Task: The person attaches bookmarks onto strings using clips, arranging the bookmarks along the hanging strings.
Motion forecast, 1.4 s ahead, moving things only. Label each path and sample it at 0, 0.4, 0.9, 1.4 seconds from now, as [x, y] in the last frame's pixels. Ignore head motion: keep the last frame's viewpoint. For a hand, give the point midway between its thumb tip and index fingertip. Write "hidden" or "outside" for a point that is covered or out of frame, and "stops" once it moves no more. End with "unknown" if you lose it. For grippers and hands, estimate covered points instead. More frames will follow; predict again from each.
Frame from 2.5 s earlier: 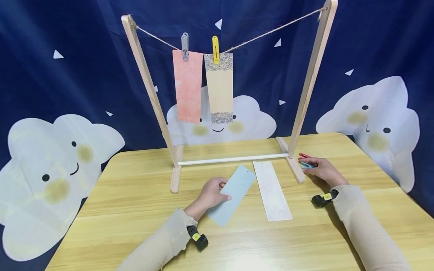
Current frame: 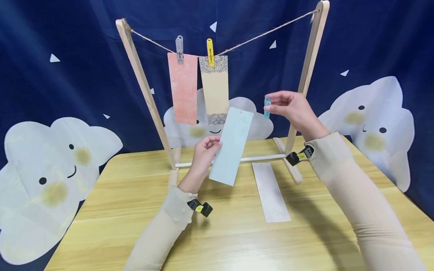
light blue bookmark: [231, 147] [236, 129] [238, 116] [238, 108]
blue clip: [267, 108] [261, 88] [253, 64] [246, 35]
left hand: [221, 141] [223, 127] [224, 117] [225, 109]
right hand: [265, 103] [258, 79] [251, 53] [245, 21]

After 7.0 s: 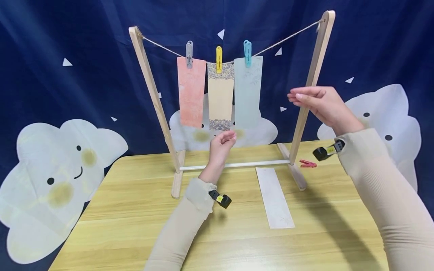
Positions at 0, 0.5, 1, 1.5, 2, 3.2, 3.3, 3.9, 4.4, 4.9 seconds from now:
white bookmark: [275, 198] [275, 198] [275, 198] [275, 198] [275, 197] [272, 197] [270, 196] [271, 194] [268, 191] [266, 186]
left hand: [234, 136] [246, 151] [257, 169] [261, 178] [260, 180] [264, 182] [263, 182] [268, 192] [264, 184] [261, 178]
right hand: [293, 94] [306, 139] [309, 155] [308, 158] [307, 158] [303, 162] [303, 162] [301, 165] [300, 164] [308, 157]

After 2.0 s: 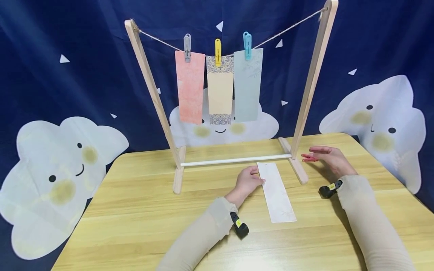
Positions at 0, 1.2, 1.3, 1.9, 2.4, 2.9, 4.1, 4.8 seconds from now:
white bookmark: [277, 192] [273, 193] [271, 191] [272, 190] [270, 186] [267, 182] [265, 168] [264, 144]
red clip: [309, 158] [308, 157] [308, 157] [308, 158] [308, 158] [312, 153] [311, 132] [298, 106]
left hand: [262, 175] [265, 177] [265, 178] [270, 187] [265, 179] [262, 173] [260, 158] [255, 138]
right hand: [309, 153] [305, 157] [304, 157] [303, 159] [302, 159] [309, 152] [310, 126] [297, 98]

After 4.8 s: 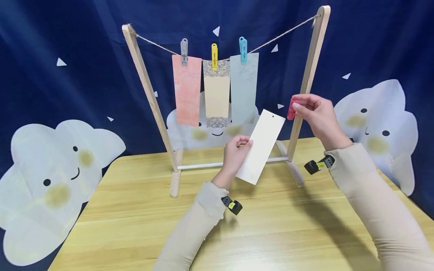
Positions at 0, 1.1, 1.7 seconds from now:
white bookmark: [260, 147] [263, 118] [262, 111]
red clip: [292, 109] [282, 60] [279, 28]
left hand: [252, 141] [252, 115] [251, 109]
right hand: [292, 101] [283, 46] [284, 14]

